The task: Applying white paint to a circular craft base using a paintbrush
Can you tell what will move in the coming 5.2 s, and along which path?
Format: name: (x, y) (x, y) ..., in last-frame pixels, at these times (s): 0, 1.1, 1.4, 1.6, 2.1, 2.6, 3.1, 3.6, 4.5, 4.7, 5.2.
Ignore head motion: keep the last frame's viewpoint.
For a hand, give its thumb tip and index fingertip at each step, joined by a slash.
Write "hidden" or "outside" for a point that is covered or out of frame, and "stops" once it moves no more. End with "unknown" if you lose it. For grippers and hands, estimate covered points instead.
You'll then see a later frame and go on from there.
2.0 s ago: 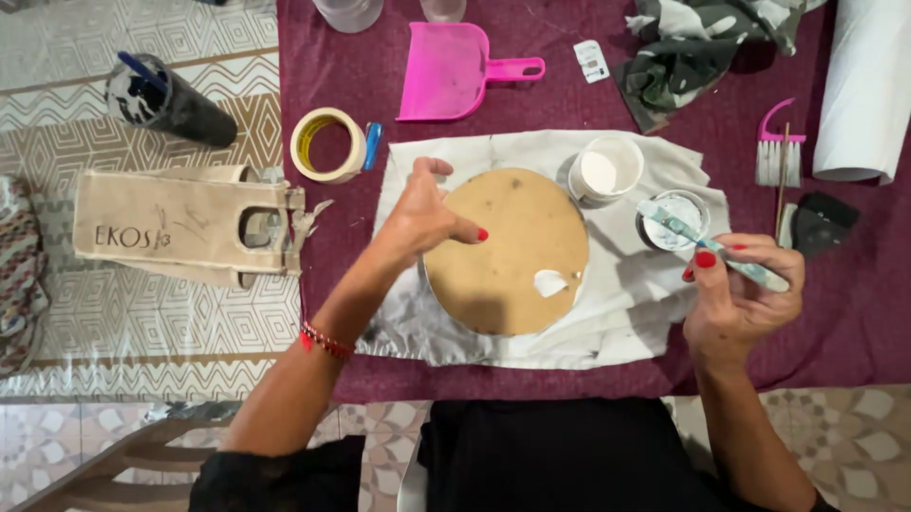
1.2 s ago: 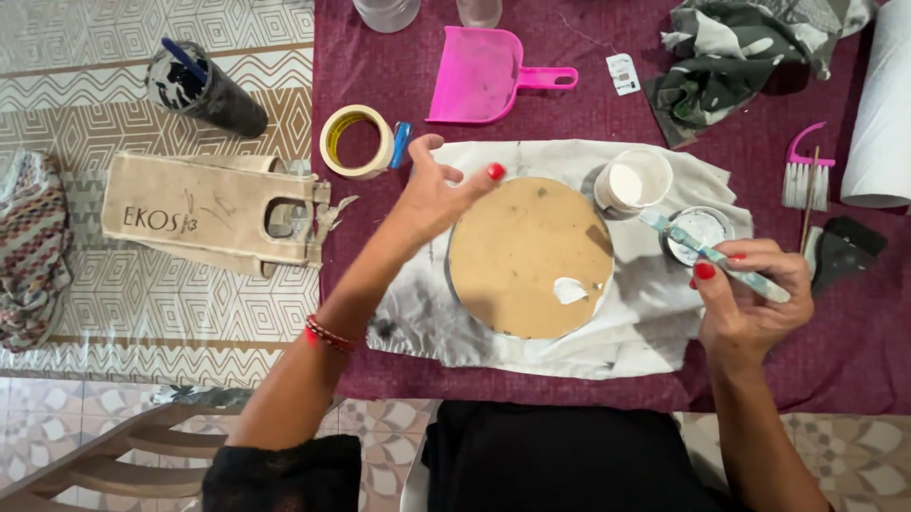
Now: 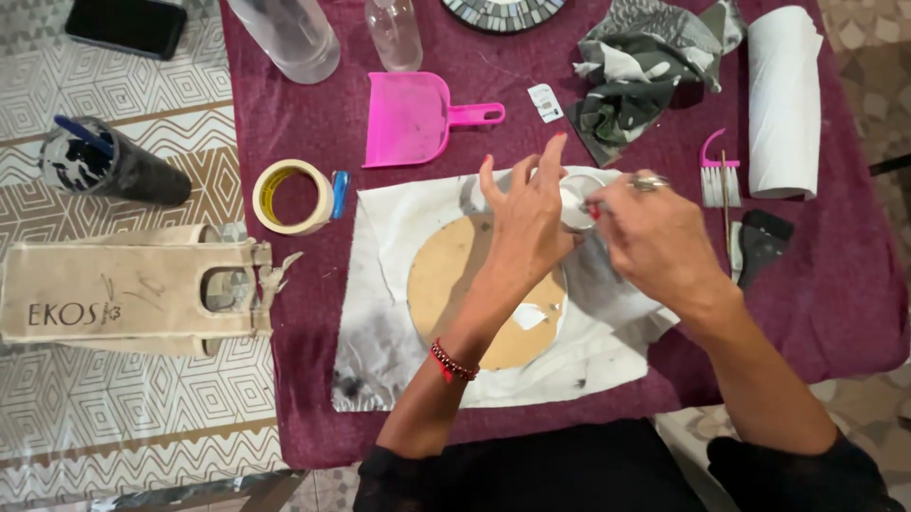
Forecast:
teal paint-stained paintbrush: (598, 209) (447, 288) (430, 322) (437, 293) (444, 313) (424, 299) (442, 295) (434, 327) (449, 253) (430, 327) (460, 305)
left hand: (568, 237)/(559, 135) (332, 252)/(306, 243) (320, 261)/(289, 254) (323, 258)/(293, 250) (344, 243)/(326, 227) (370, 238)/(374, 215) (376, 239)/(378, 230) stops
right hand: (604, 208)/(607, 204) (457, 307)/(443, 295) (446, 330)/(430, 321) (444, 304)/(431, 295) (449, 324)/(443, 316) (440, 319)/(429, 310) (454, 314)/(441, 307) (447, 331)/(439, 327) (452, 251)/(451, 258) (433, 333)/(427, 330) (478, 323)/(462, 313)

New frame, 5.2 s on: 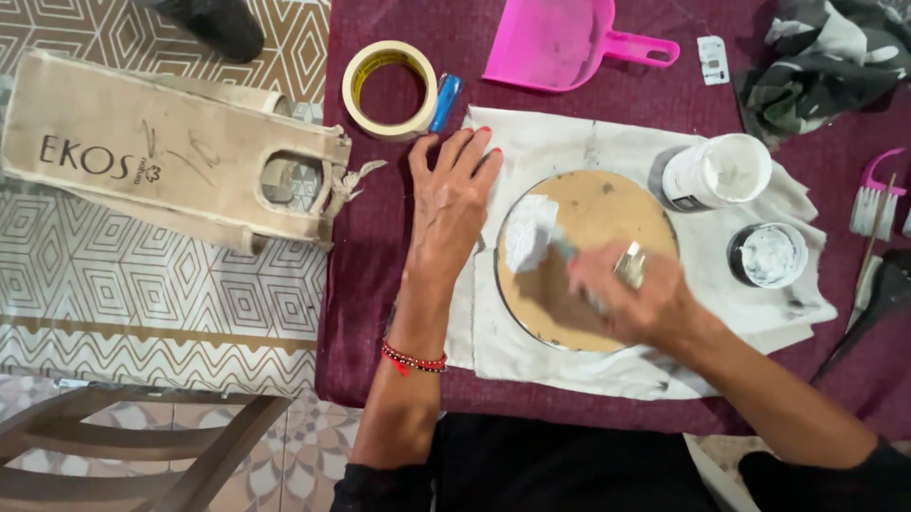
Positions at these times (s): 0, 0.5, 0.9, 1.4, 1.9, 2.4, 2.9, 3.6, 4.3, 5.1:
teal paint-stained paintbrush: (574, 266) (558, 273) (551, 280) (539, 261) (530, 254) (559, 199) (538, 288) (550, 316) (530, 263) (580, 350)
right hand: (590, 291)/(573, 276) (555, 276)/(549, 264) (547, 287)/(538, 277) (546, 282)/(536, 269) (532, 240)/(530, 245) (554, 203)/(552, 197) (547, 286)/(537, 287) (585, 339)/(556, 328) (529, 276)/(520, 269) (590, 353)/(576, 354)

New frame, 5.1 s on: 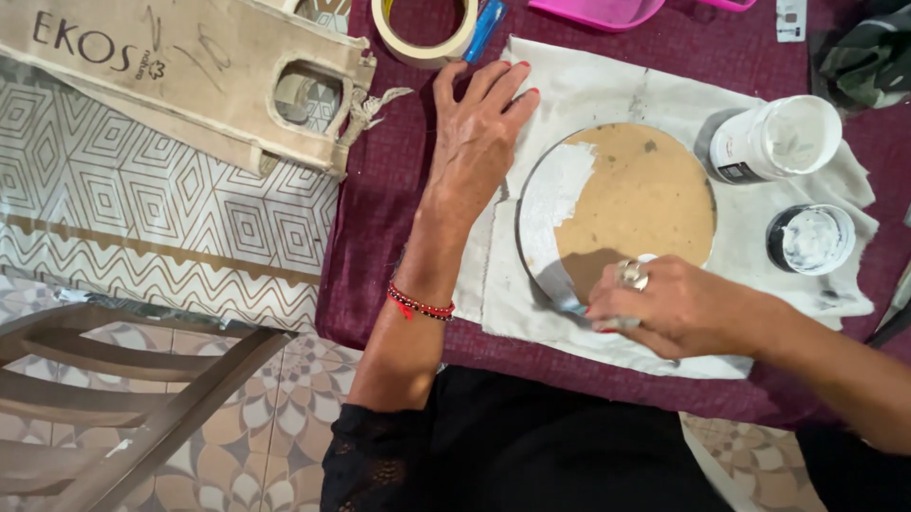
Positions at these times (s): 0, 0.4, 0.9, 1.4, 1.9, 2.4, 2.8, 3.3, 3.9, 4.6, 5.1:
teal paint-stained paintbrush: (598, 316) (568, 275) (558, 282) (618, 325) (561, 222) (610, 334) (563, 250) (636, 322) (599, 206) (598, 206) (614, 318)
right hand: (608, 319)/(592, 319) (560, 287)/(565, 283) (590, 279)/(564, 283) (621, 330)/(608, 328) (557, 236)/(545, 231) (623, 332)/(605, 333) (565, 259)/(552, 250) (647, 332)/(623, 323) (600, 209)/(598, 206) (592, 211)/(579, 219) (626, 327)/(606, 318)

